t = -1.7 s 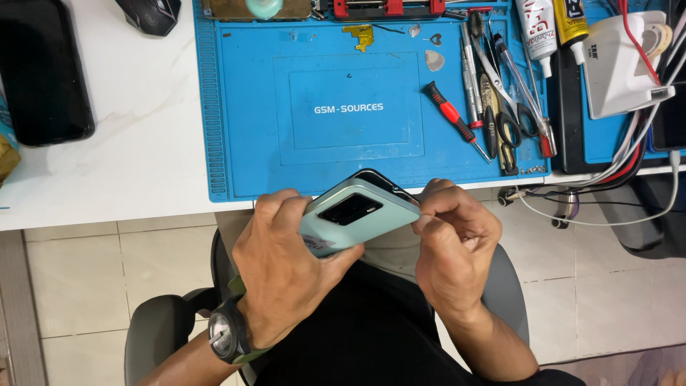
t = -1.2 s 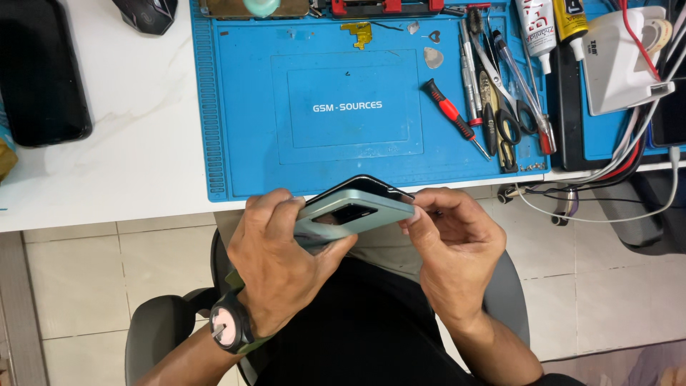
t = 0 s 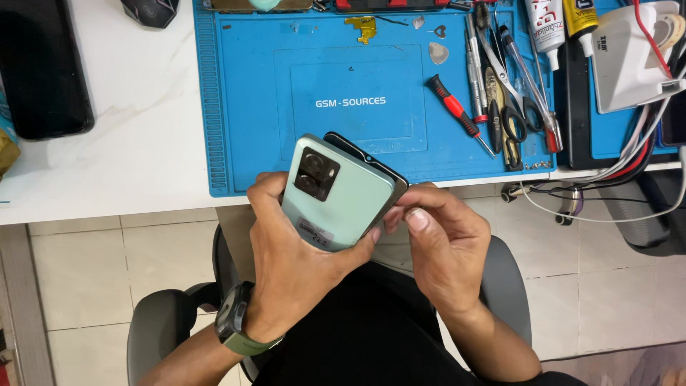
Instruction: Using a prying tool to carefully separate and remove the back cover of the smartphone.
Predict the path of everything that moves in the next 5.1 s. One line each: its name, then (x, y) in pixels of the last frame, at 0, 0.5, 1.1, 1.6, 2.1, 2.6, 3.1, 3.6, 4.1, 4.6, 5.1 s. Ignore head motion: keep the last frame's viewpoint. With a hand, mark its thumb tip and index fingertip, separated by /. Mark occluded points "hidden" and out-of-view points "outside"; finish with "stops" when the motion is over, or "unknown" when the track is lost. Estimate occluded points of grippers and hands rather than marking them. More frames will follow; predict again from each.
mint green smartphone: (339, 196) (340, 199) (339, 203) (343, 205) (354, 208) (345, 200) (351, 209) (356, 216) (365, 214) (355, 203) (356, 207)
left hand: (374, 235)/(291, 183) (377, 241)/(287, 186) (371, 238)/(285, 192) (374, 235)/(284, 190) (366, 234)/(299, 194) (380, 244)/(295, 186) (373, 243)/(291, 195) (359, 252)/(301, 200) (348, 240)/(311, 197) (378, 258)/(312, 187) (372, 267)/(315, 196)
right hand: (413, 214)/(403, 198) (406, 218)/(401, 202) (392, 217)/(399, 204) (395, 216)/(404, 202) (399, 210)/(408, 204) (453, 186)/(438, 184) (416, 212)/(427, 202) (421, 214)/(431, 216) (440, 225)/(439, 228) (455, 211)/(430, 216) (451, 197)/(437, 187)

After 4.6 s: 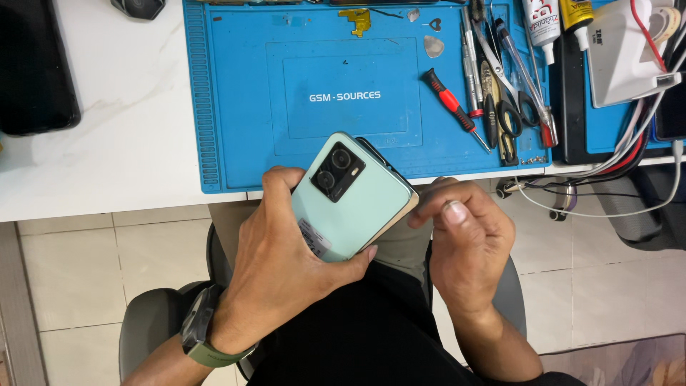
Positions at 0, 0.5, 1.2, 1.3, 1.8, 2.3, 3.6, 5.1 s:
mint green smartphone: (348, 199) (349, 204) (335, 258) (335, 258) (333, 259) (335, 247) (367, 220) (404, 287)
left hand: (371, 255)/(305, 184) (365, 265)/(307, 193) (344, 318)/(330, 253) (342, 317)/(325, 254) (337, 319)/(321, 255) (339, 309)/(313, 241) (377, 287)/(342, 198) (407, 279)/(370, 214)
right hand: (449, 207)/(424, 213) (445, 192)/(431, 183) (422, 275)/(423, 258) (422, 281)/(420, 260) (420, 275)/(419, 265) (438, 250)/(432, 242) (493, 242)/(539, 215) (558, 217)/(537, 214)

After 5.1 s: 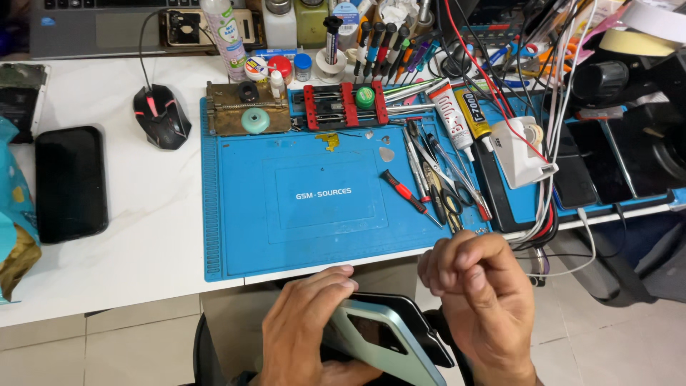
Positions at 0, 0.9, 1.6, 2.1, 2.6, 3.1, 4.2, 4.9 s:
mint green smartphone: (381, 341) (329, 266) (349, 209) (365, 158) (327, 148) (282, 189) (307, 195) (307, 195)
left hand: (382, 335)/(349, 284) (371, 275)/(289, 233) (375, 187)/(257, 192) (380, 133)/(303, 142) (373, 172)/(299, 109) (277, 184)/(283, 153) (297, 301)/(315, 298) (314, 329)/(321, 324)
right hand: (472, 272)/(462, 272) (424, 222)/(409, 224) (428, 171)/(398, 163) (429, 114)/(406, 118) (378, 107)/(367, 113) (309, 243)/(300, 191) (417, 290)/(412, 271) (528, 206)/(526, 204)

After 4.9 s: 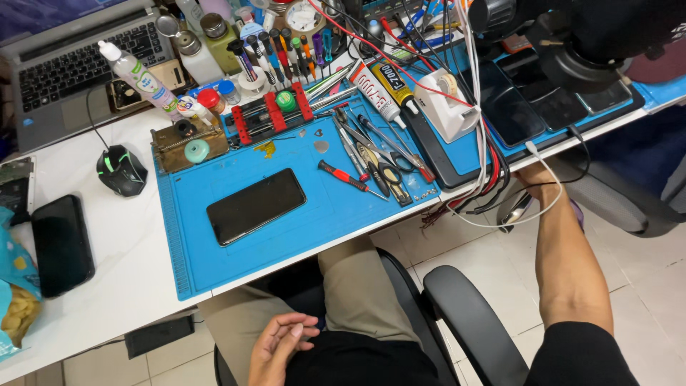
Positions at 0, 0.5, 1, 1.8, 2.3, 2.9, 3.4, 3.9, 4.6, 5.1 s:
white tissue sheet: hidden hidden (654, 195) (158, 302) (134, 179) outside stops
small scrap of white tissue: hidden hidden hidden hidden (237, 167) (263, 200) (244, 229) hidden hidden (246, 240)
thin dark-handled prying tool: hidden hidden hidden hidden hidden hidden hidden hidden (369, 110) (255, 237)
left hand: (298, 324)/(307, 319) (309, 320)/(317, 315) (359, 321)/(359, 305) (211, 260)/(198, 247) (159, 182)/(167, 169) (222, 201)/(216, 181) (234, 239)/(238, 233) (216, 254)/(226, 253) (218, 243)/(247, 254) (223, 239)/(253, 254)
right hand: (511, 155)/(508, 154) (556, 139)/(551, 125) (665, 205)/(675, 208) (238, 246)/(229, 207) (235, 173)/(241, 147) (265, 197)/(277, 179) (253, 243)/(256, 222) (371, 123)/(374, 119) (366, 112)/(369, 108) (263, 241)/(251, 239)

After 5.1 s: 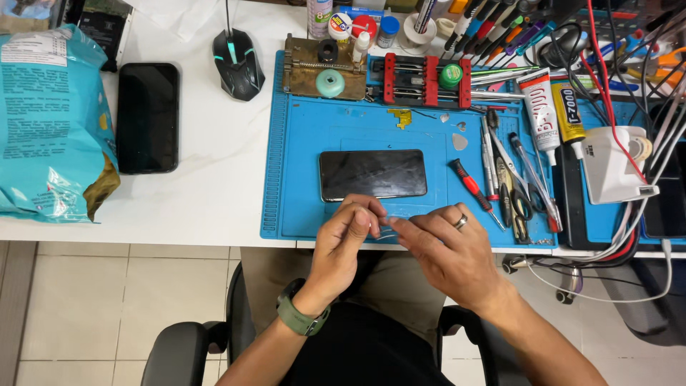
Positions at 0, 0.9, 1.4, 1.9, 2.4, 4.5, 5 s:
mint green smartphone: (373, 175) (373, 175) (363, 178) (440, 128) (421, 229) hidden outside
small scrap of white tissue: (382, 222) (394, 214) (435, 145) hidden hidden hidden hidden
thin dark-handled prying tool: (394, 224) (425, 221) (441, 186) (473, 179) (523, 170) hidden hidden
left hand: (363, 211)/(376, 236) (385, 223)/(364, 162) (356, 212)/(326, 142) (452, 167)/(450, 74) (431, 276)/(452, 155) unknown
right hand: (403, 233)/(390, 224) (404, 220)/(400, 210) (438, 159)/(432, 151) (444, 145)/(443, 134) (519, 183)/(513, 172) (539, 360)/(538, 350) (567, 373)/(517, 358)

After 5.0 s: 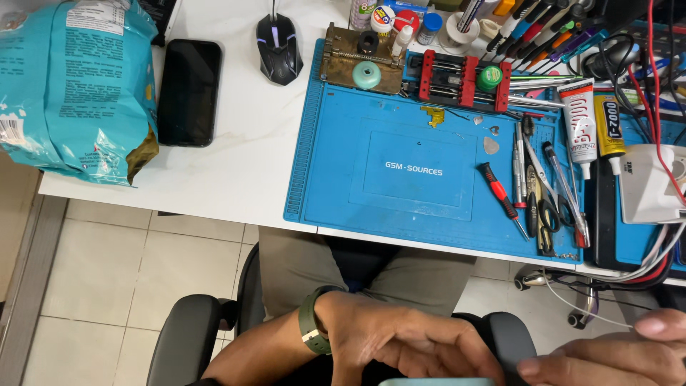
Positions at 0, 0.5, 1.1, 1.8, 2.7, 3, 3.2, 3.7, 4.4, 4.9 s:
right hand: outside/(532, 366) (535, 385)/(508, 364) (532, 382)/(509, 363) (515, 371)/(490, 362) (503, 374)/(477, 365) (506, 371)/(491, 360) (512, 371)/(490, 360) (512, 371)/(492, 364) (580, 365)/(567, 363) (604, 342)/(585, 359)

